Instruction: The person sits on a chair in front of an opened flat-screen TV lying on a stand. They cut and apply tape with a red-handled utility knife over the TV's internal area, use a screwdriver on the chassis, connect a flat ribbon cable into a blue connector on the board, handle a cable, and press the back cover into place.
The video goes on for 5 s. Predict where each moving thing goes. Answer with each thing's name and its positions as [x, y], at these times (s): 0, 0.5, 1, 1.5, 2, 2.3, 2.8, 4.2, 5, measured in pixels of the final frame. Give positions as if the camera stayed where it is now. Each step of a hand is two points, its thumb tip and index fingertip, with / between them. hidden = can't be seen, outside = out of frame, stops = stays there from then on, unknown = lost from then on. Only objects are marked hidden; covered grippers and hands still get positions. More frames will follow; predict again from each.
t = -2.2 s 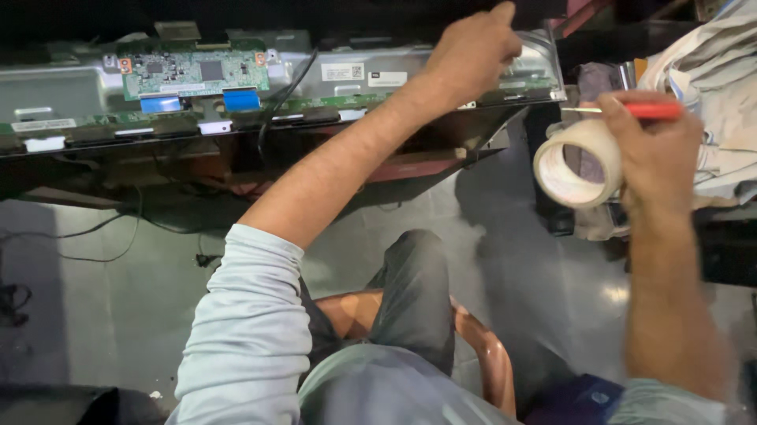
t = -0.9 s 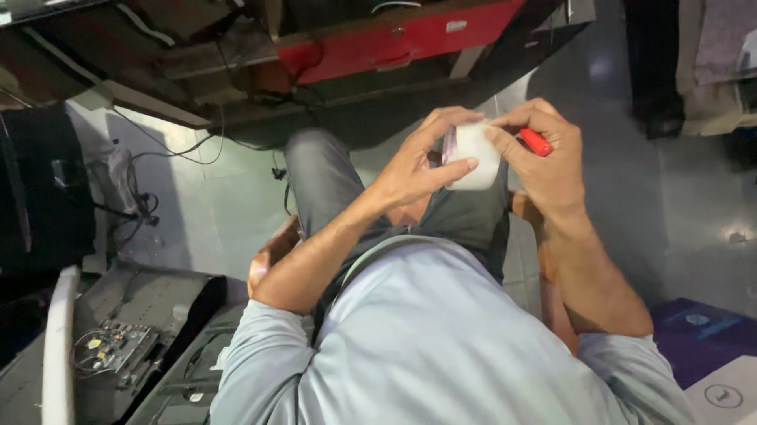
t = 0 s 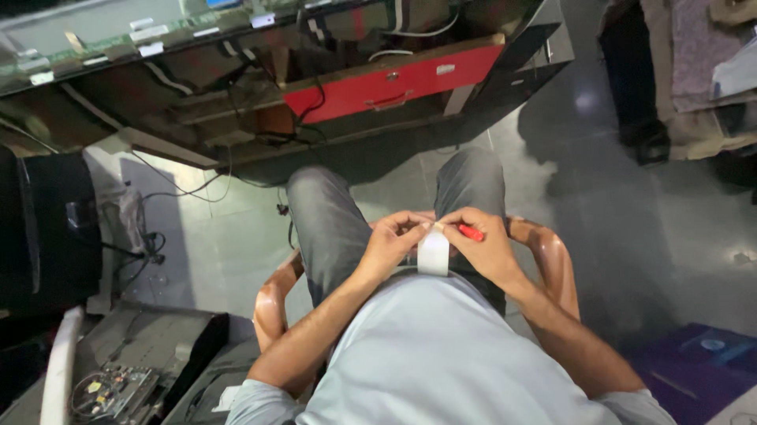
roll of clear tape: [433, 251] [429, 248] [428, 247] [526, 155] [559, 56] [551, 51] [557, 33] [557, 33] hidden
red-handled utility knife: [470, 231] [471, 247] [462, 239] [560, 164] [581, 54] [573, 46] [662, 42] outside outside
left hand: [425, 227]/[430, 224] [422, 220]/[428, 222] [412, 229]/[426, 218] [423, 174]/[430, 156] outside outside outside outside outside
right hand: [443, 230]/[441, 226] [460, 239]/[439, 222] [446, 235]/[441, 218] [552, 155]/[552, 143] [573, 43]/[583, 52] [565, 32]/[569, 44] [681, 10]/[644, 14] outside outside

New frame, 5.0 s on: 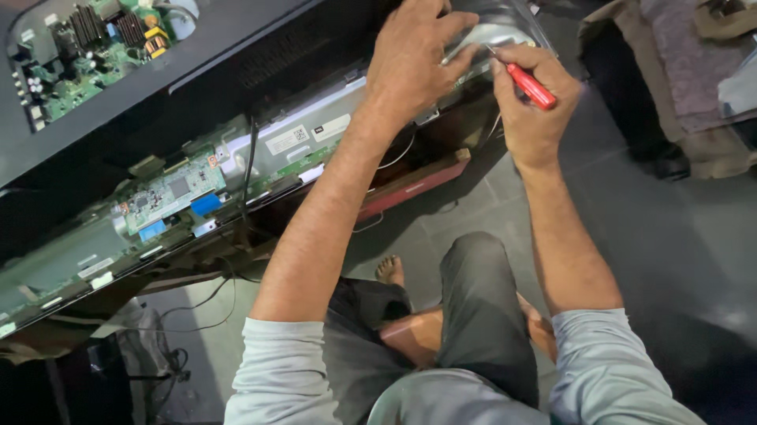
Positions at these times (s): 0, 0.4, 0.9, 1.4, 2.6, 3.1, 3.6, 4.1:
red-handled utility knife: [528, 83] [545, 72] [546, 62] [539, 63] [532, 77] [535, 76] [539, 65] [536, 68]
left hand: [473, 50]/[469, 20] [488, 35]/[467, 22] [477, 40]/[472, 20] stops
right hand: [496, 64]/[503, 57] [511, 51]/[515, 49] [508, 46]/[512, 47] [506, 48]/[509, 47] [495, 55]/[501, 54] [499, 55]/[504, 59] [498, 43]/[504, 47] [495, 41]/[501, 46]

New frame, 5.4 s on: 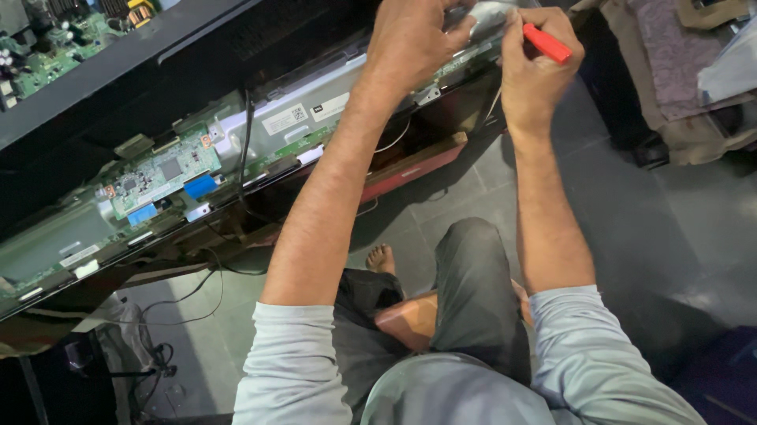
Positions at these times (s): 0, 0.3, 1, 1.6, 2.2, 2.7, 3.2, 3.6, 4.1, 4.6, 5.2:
red-handled utility knife: [544, 41] [579, 35] [576, 85] [532, 81] [524, 73] [519, 75] [516, 76] [512, 74] [522, 65] [518, 54] [517, 53]
left hand: [474, 20]/outside [473, 21]/outside [481, 14]/outside [469, 10]/outside outside [468, 37]/[469, 24] [469, 43]/[468, 22] [463, 48]/[461, 30] [460, 54]/[468, 31] [458, 59]/[477, 28] [461, 59]/[483, 21]
right hand: [513, 15]/[514, 26] [547, 6]/[546, 10] [559, 48]/[545, 37] [508, 63]/[515, 54] [506, 58]/[516, 43] [500, 57]/[506, 45] [495, 56]/[501, 42] [493, 60]/[495, 46] [506, 47]/[513, 36] [506, 43]/[512, 34] [502, 41]/[507, 33]

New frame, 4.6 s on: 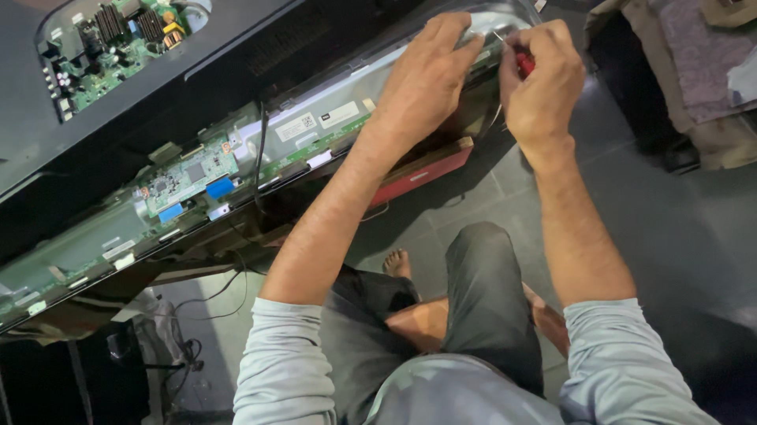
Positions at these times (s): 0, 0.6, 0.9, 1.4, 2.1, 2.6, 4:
red-handled utility knife: [522, 60] [521, 60] [521, 60] [525, 62] [541, 40] [537, 33] [499, 50]
left hand: [462, 67]/[479, 37] [465, 68]/[486, 31] [464, 71]/[485, 30] [455, 87]/[468, 53] [402, 199]/[404, 176] [390, 211]/[391, 191] [299, 220]/[295, 207]
right hand: [510, 51]/[514, 42] [506, 49]/[509, 41] [503, 45]/[507, 41] [509, 46]/[508, 42] [513, 26]/[522, 26] [510, 21]/[521, 18] [458, 44]/[466, 48]

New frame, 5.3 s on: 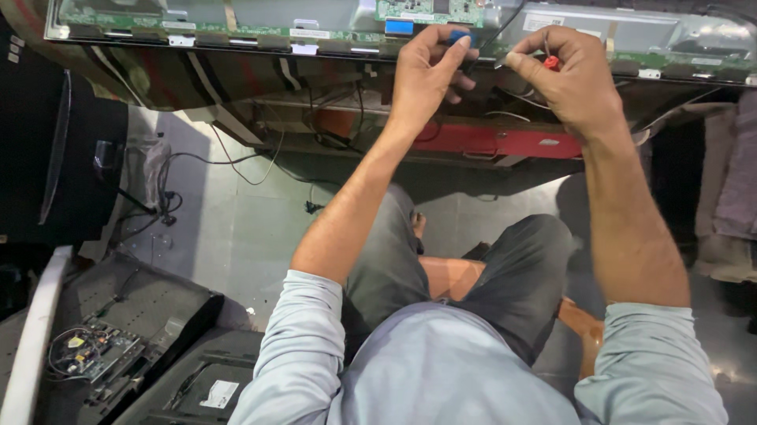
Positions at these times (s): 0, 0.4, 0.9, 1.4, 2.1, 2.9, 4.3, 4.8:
red-handled utility knife: [550, 63] [535, 32] [521, 14] [517, 12] [515, 10] [510, 17] [508, 55] [495, 59]
right hand: [513, 63]/[516, 59] [500, 45]/[501, 43] [485, 32]/[491, 30] [484, 36]/[491, 31] [483, 34]/[487, 33] [479, 36]/[487, 29] [471, 47]/[475, 46] [468, 43]/[473, 49]

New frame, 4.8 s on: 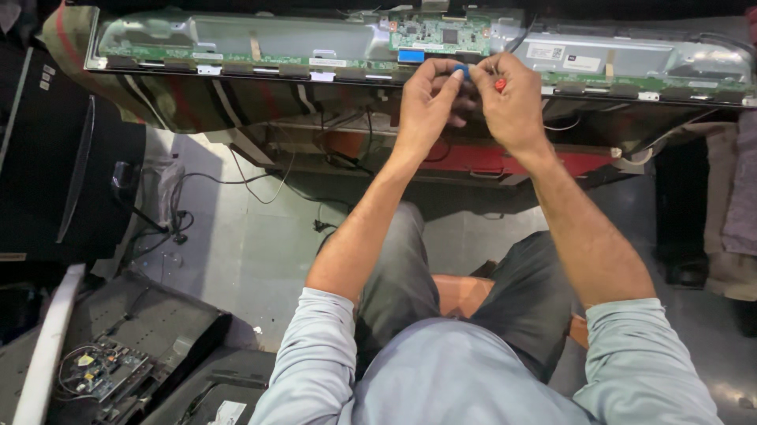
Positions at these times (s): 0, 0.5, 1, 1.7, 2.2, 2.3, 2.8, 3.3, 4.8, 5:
red-handled utility knife: [500, 84] [517, 74] [498, 55] [504, 86] [493, 95] [494, 96] [492, 94] [494, 92] [491, 100] [493, 99]
right hand: [474, 69]/[479, 75] [491, 53]/[498, 54] [475, 56]/[479, 51] [475, 70]/[485, 62] [468, 74]/[471, 60] stops

